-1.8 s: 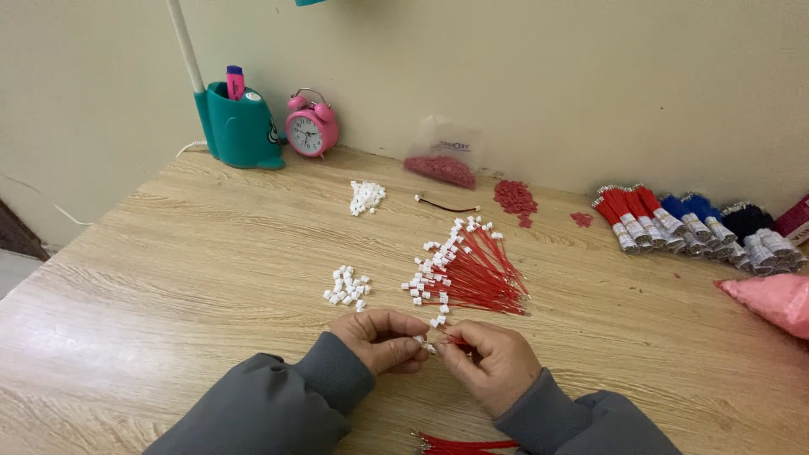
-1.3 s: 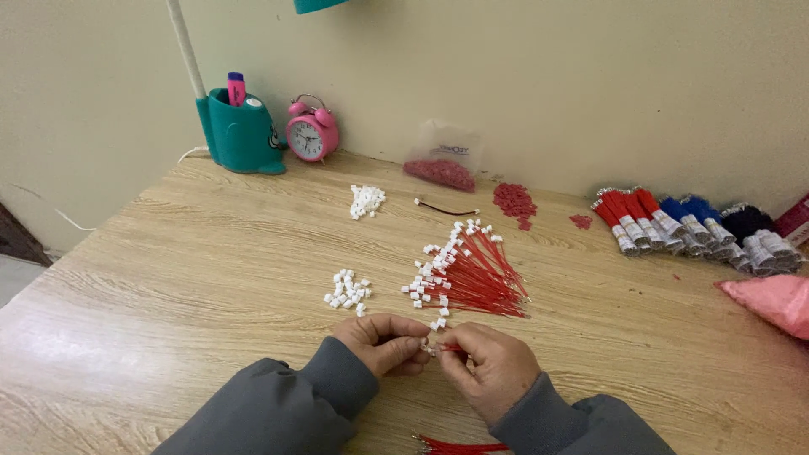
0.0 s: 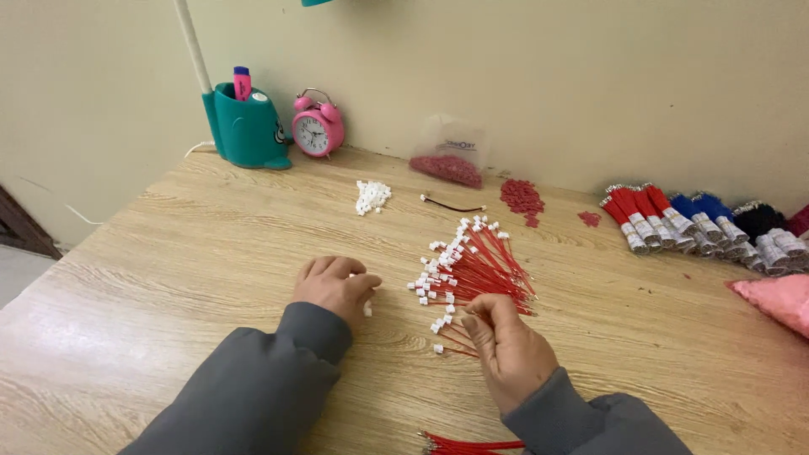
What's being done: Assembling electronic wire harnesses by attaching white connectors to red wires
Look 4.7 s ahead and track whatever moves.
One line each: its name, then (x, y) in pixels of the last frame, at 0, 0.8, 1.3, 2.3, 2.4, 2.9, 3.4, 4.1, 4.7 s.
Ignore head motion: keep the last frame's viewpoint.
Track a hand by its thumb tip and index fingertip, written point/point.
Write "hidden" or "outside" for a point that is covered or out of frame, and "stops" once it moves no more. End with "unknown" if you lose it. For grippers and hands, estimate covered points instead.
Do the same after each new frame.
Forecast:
left hand: (373, 291)/(377, 281) (424, 328)/(430, 319) (438, 341)/(436, 336) (431, 333)/(436, 324) (429, 331)/(431, 322) (432, 339)/(425, 308) (432, 343)/(429, 309) (439, 347)/(437, 318) (364, 284)/(378, 263)
right hand: (468, 318)/(472, 312) (451, 336)/(454, 337) (440, 349)/(441, 348) (453, 337)/(451, 340) (451, 335)/(448, 333) (450, 332)/(441, 335) (448, 339)/(457, 354) (447, 341)/(450, 348) (466, 321)/(461, 326)

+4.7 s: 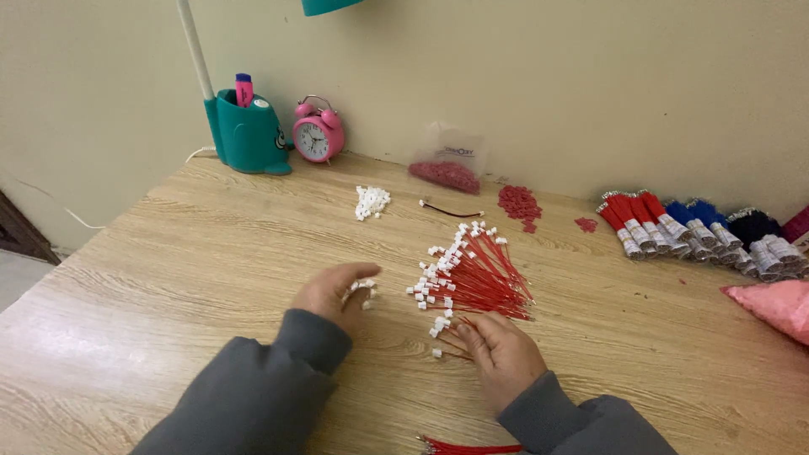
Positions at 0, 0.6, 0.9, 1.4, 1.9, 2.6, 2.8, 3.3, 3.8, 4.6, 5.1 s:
left hand: (361, 291)/(375, 269) (370, 299)/(379, 283) (360, 308)/(387, 295) (397, 315)/(394, 301) (429, 339)/(431, 333) (419, 335)/(436, 318) (420, 336)/(430, 317) (427, 344)/(430, 328) (428, 346)/(432, 326) (432, 350)/(432, 337) (349, 285)/(358, 273)
right hand: (463, 327)/(458, 333) (463, 329)/(466, 326) (457, 334)/(454, 331) (449, 340)/(443, 335) (447, 344)/(443, 343) (447, 342)/(446, 343) (448, 342)/(446, 345) (445, 344)/(447, 354) (443, 343)/(444, 353) (444, 347)/(446, 354) (462, 327)/(455, 318)

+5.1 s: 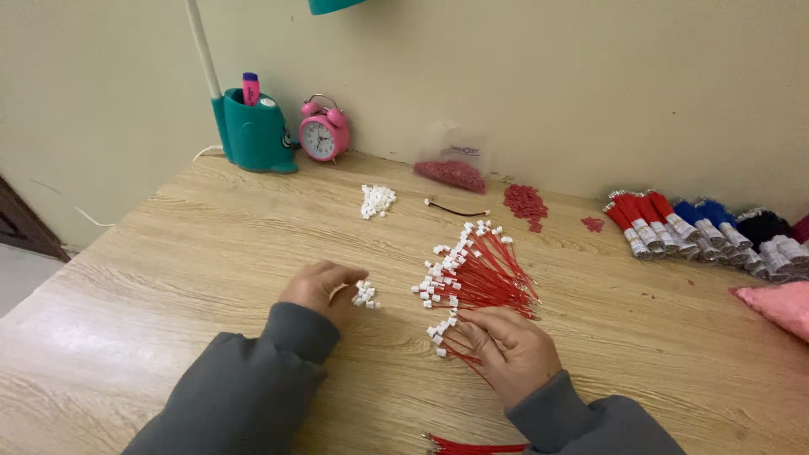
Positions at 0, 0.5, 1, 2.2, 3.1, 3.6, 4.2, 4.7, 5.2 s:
bunch of red wires with white connectors: (461, 345) (455, 347) (453, 339) (455, 342) (456, 328) (473, 321) stops
small bunch of red wires: hidden hidden hidden hidden hidden (467, 454) (475, 406) (504, 367) (548, 354)
bundle of bare red wires: (468, 447) (468, 447) (468, 447) (468, 447) (468, 447) outside outside outside outside
left hand: (354, 284)/(364, 272) (387, 307)/(384, 301) (426, 332)/(432, 322) (435, 342)/(440, 337) (421, 321)/(427, 308) (426, 321)/(432, 309) (429, 323)/(435, 313) (431, 330)/(437, 320) outside/(492, 440)
right hand: (467, 327)/(461, 317) (456, 337)/(452, 327) (454, 341)/(452, 344) (449, 346)/(449, 354) (469, 345)/(450, 333) outside/(476, 448) (482, 419)/(492, 420) (511, 383)/(500, 372) (548, 362)/(529, 359)

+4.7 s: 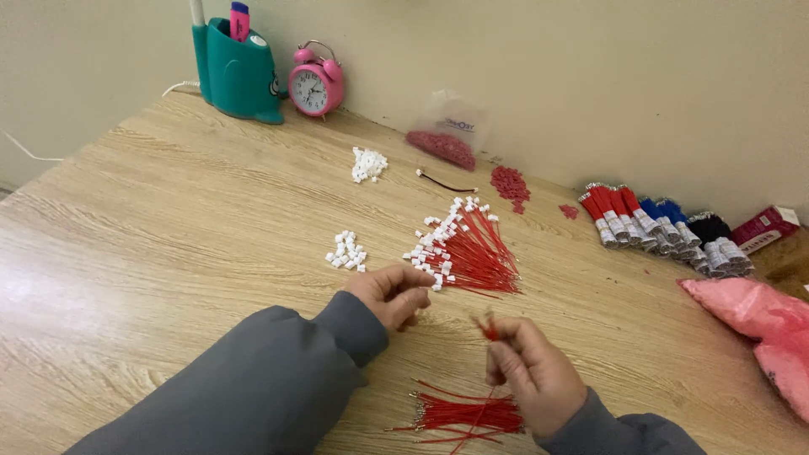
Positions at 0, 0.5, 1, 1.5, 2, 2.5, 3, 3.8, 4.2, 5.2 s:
small bunch of red wires: (492, 334) (534, 323) (478, 309) (465, 295) (471, 279) (479, 283) (466, 294) (480, 288) (482, 293) (481, 297)
bundle of bare red wires: (464, 415) (484, 416) (449, 397) stops
left hand: (424, 295)/(430, 286) (465, 443)/(471, 400) (442, 269)/(432, 225) (361, 240)/(371, 232) (361, 274)/(361, 267) (422, 275)/(424, 275) (442, 299)/(440, 297) (441, 300)/(440, 296) (432, 295)/(439, 283) (432, 295)/(441, 283)
right hand: (498, 348)/(487, 338) (535, 330)/(515, 328) (486, 317)/(479, 323) (459, 305)/(453, 298) (471, 287)/(476, 297) (475, 291)/(472, 301) (461, 302)/(465, 312) (465, 291)/(462, 294) (461, 297)/(463, 300) (461, 297)/(471, 316)

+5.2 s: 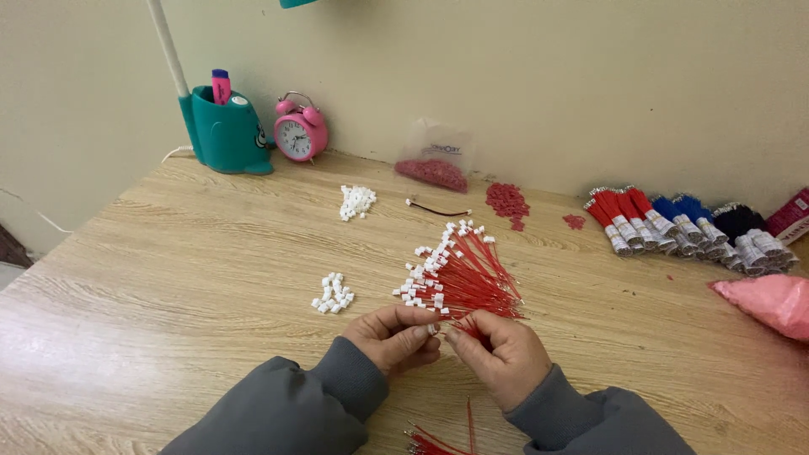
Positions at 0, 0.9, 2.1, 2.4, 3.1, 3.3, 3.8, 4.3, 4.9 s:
small bunch of red wires: (470, 331) (463, 339) outside outside outside outside (441, 340) (469, 300) (473, 334)
single red wire: hidden (446, 334) (469, 337) (474, 342) (473, 343) (473, 343) hidden hidden hidden
left hand: (422, 332)/(431, 318) (426, 334)/(431, 324) (425, 325)/(432, 321) (421, 327)/(435, 317) (359, 303)/(360, 283) (362, 299)/(356, 293) (365, 298)/(363, 291) (409, 313)/(408, 311) (418, 337)/(427, 320)
right hand: (448, 333)/(462, 352) (444, 340)/(450, 348) outside outside outside outside (433, 349)/(440, 346) (461, 306)/(462, 309) (447, 342)/(453, 351)

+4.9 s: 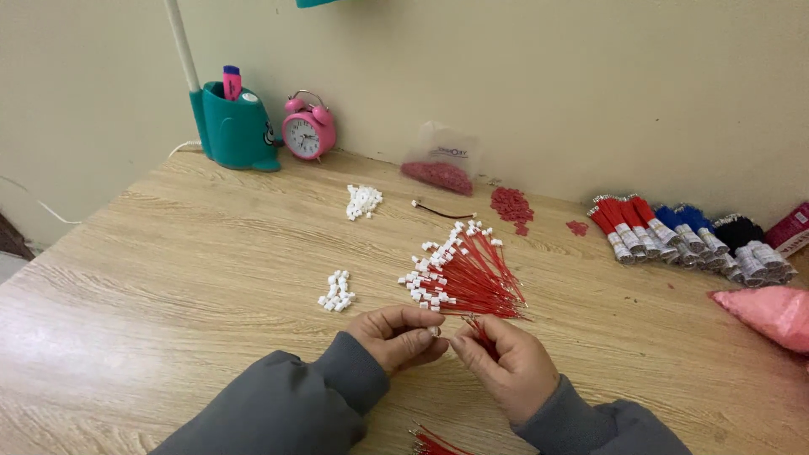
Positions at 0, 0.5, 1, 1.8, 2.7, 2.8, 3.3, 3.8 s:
left hand: (426, 337)/(434, 321) (428, 337)/(435, 320) (430, 339)/(438, 323) (439, 340)/(445, 329) (368, 292)/(361, 290) (378, 303)/(380, 307) (432, 334)/(436, 328) (429, 335)/(433, 322)
right hand: (455, 342)/(461, 352) (458, 342)/(459, 348) (459, 342)/(460, 348) (454, 341)/(455, 345) (472, 322)/(475, 318) (465, 331)/(470, 327) (451, 341)/(453, 347) (452, 338)/(452, 348)

